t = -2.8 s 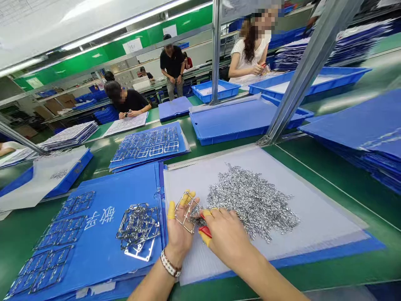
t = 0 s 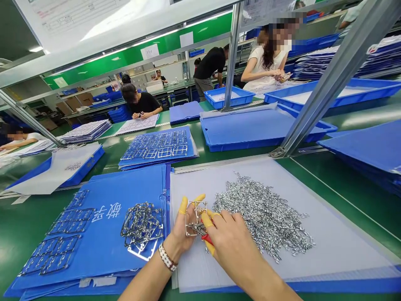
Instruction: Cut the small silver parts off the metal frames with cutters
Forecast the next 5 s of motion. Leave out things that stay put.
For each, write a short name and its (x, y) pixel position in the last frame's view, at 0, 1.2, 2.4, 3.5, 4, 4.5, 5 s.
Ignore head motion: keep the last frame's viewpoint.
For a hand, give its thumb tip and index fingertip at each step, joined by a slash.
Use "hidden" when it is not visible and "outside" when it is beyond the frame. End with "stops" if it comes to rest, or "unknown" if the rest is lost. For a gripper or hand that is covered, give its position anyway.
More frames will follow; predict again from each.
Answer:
red-handled cutters: (204, 233) (218, 237) (214, 224) (196, 234) (205, 224) stops
left hand: (186, 196)/(205, 195) (187, 199)/(205, 198) (190, 201)/(208, 202) (184, 203)/(192, 193) (183, 200)/(198, 197) stops
right hand: (208, 233)/(204, 216) (218, 236)/(217, 220) (214, 220)/(216, 212) (207, 227)/(194, 218) (205, 225)/(204, 210) (200, 227)/(201, 213) (202, 227)/(203, 215)

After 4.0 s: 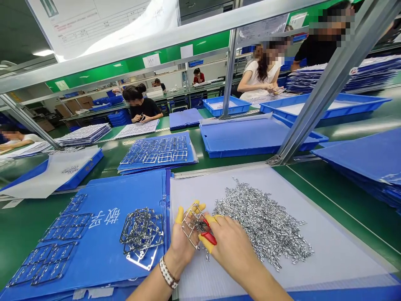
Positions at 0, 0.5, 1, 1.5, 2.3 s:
red-handled cutters: (206, 231) (203, 233) (203, 232) (210, 226) (208, 223)
right hand: (206, 232)/(205, 216) (201, 234)/(202, 219) (203, 233)/(203, 221) (211, 227)/(212, 220) (211, 224)/(211, 219)

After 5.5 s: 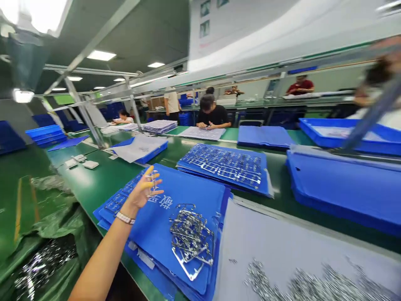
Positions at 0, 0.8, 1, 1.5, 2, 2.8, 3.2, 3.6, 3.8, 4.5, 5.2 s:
red-handled cutters: hidden outside (278, 298) (280, 300) outside outside outside outside outside outside outside
small silver metal frame: (150, 184) (280, 291) (277, 286) (281, 289) (290, 300) (290, 300) outside (287, 294) (287, 294) (280, 284) (285, 286)
left hand: (158, 183)/(159, 168) (264, 253)/(277, 251) (259, 249)/(275, 250) (268, 262)/(274, 251) (268, 263)/(288, 269) (264, 259)/(283, 266) (264, 258)/(287, 267) (258, 252)/(282, 261) (258, 253)/(280, 260) (251, 246)/(270, 248) (259, 255)/(273, 253)

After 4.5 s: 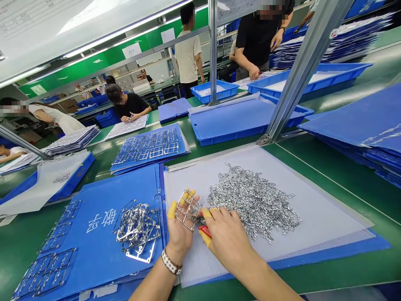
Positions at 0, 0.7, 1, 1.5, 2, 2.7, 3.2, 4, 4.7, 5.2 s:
red-handled cutters: (204, 226) (208, 218) (216, 200) (192, 249) (202, 217) (207, 214) (205, 209) (210, 218) (203, 225) (201, 226)
small silver metal frame: (188, 211) (188, 210) (203, 220) (194, 210) (192, 214) (192, 214) (193, 215) (191, 214) (188, 211) (188, 211)
left hand: (176, 199)/(187, 190) (179, 202)/(188, 192) (209, 227)/(198, 198) (182, 195)/(197, 189) (184, 198)/(195, 191) (183, 198)/(197, 193) (184, 198)/(197, 193) (179, 197)/(194, 193) (176, 197)/(189, 191) (177, 198)/(189, 192)
right hand: (204, 226)/(203, 213) (205, 219)/(203, 211) (206, 199)/(206, 196) (199, 246)/(184, 231) (200, 219)/(201, 212) (206, 215)/(206, 206) (205, 210)/(208, 204) (210, 217)/(213, 212) (203, 225)/(203, 216) (205, 224)/(202, 215)

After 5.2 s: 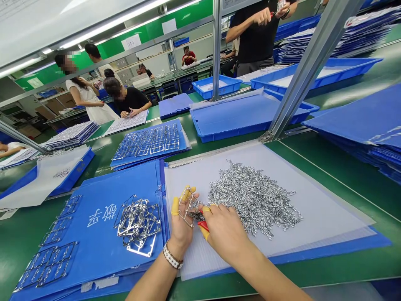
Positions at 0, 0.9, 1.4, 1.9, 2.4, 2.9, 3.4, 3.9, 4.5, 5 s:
red-handled cutters: (202, 222) hidden hidden (235, 210) (230, 219) (203, 218) (201, 217) (199, 217) (207, 209) (204, 208)
small silver metal frame: (189, 207) (128, 220) hidden hidden hidden hidden hidden hidden hidden hidden
small silver metal frame: (70, 206) (70, 206) (70, 206) (114, 206) (170, 205) (192, 211) stops
left hand: (178, 194)/(190, 188) (142, 215)/(136, 192) (80, 193)/(77, 191) unknown

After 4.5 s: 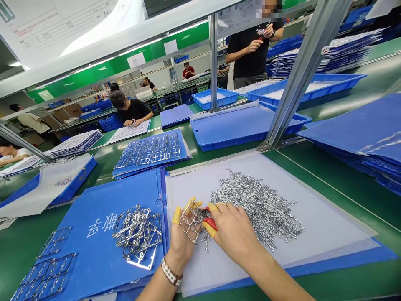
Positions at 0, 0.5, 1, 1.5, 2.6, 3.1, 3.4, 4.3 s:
red-handled cutters: (208, 219) (204, 218) (211, 224) (210, 227) (214, 211) (195, 257) (206, 226) (201, 225)
small silver metal frame: (192, 221) (193, 220) (193, 220) (190, 218) (196, 231) (183, 223) (184, 226) (188, 222)
left hand: (181, 205)/(195, 200) (182, 206)/(195, 201) (178, 204)/(193, 199) (175, 204)/(189, 198) (210, 237)/(203, 206) (178, 202)/(194, 196) (179, 205)/(194, 197) (181, 207)/(192, 198)
right hand: (208, 220)/(209, 210) (207, 217)/(207, 212) (212, 225)/(213, 216) (211, 227)/(212, 220) (204, 213)/(206, 209) (201, 251)/(187, 240) (204, 227)/(203, 218) (199, 228)/(200, 218)

